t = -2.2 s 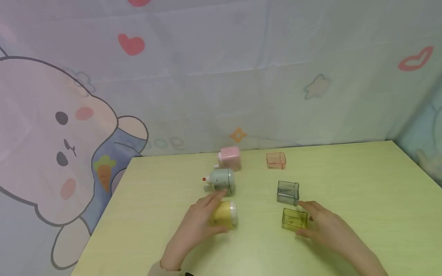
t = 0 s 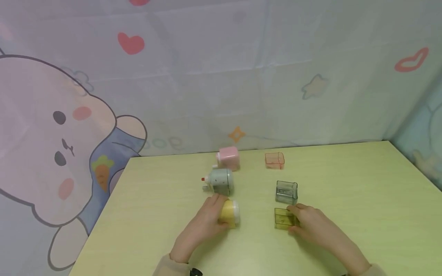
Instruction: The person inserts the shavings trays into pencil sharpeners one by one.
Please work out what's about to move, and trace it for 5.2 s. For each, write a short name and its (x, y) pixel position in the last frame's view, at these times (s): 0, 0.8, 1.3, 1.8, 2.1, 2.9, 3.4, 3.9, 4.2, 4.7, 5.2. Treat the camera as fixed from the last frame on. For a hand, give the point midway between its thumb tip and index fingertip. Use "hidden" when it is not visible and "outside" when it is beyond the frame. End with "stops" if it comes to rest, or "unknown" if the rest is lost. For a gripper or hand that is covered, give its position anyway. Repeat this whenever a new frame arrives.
yellow pencil sharpener: (227, 213) (233, 213) (238, 213) (241, 214) (243, 215) (247, 216) (247, 216) (247, 215) (248, 216) (249, 216) (252, 216)
transparent yellow shavings tray: (286, 219) (275, 219) (272, 219) (271, 219) stops
left hand: (234, 208) (239, 208) (243, 208) (246, 209) (248, 210) (252, 210) (252, 210) (252, 210) (252, 210) (252, 210) (256, 210)
right hand: (288, 213) (279, 212) (276, 212) (275, 213) (274, 213) (273, 214) (273, 214) (273, 214) (273, 215) (272, 215) (269, 214)

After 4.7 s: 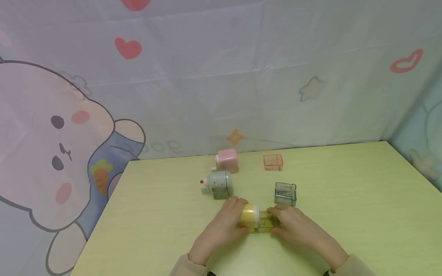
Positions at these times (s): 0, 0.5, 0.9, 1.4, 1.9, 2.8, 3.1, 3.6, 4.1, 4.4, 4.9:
right hand: (271, 217) (268, 216) (267, 217) (267, 218) (266, 220) (263, 214) stops

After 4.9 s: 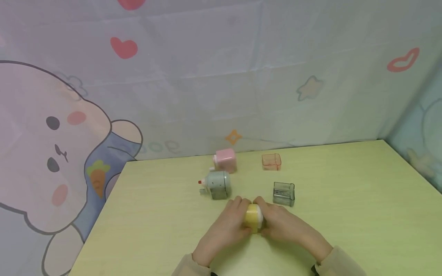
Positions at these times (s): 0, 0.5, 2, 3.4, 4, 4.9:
left hand: (253, 212) (253, 212) (255, 212) (255, 211) (249, 193) (233, 180)
right hand: (260, 212) (259, 212) (257, 214) (257, 214) (260, 205) (272, 192)

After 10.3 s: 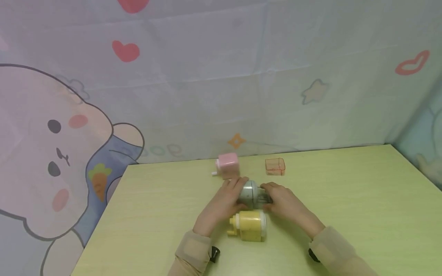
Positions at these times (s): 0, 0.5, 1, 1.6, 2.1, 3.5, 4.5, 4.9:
right hand: (265, 191) (262, 192) (261, 192) (260, 192) (256, 191) (253, 192) stops

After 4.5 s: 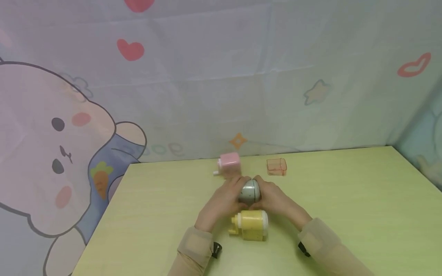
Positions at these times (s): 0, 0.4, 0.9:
left hand: (252, 189) (255, 188) (243, 170)
right hand: (254, 192) (254, 192) (262, 187)

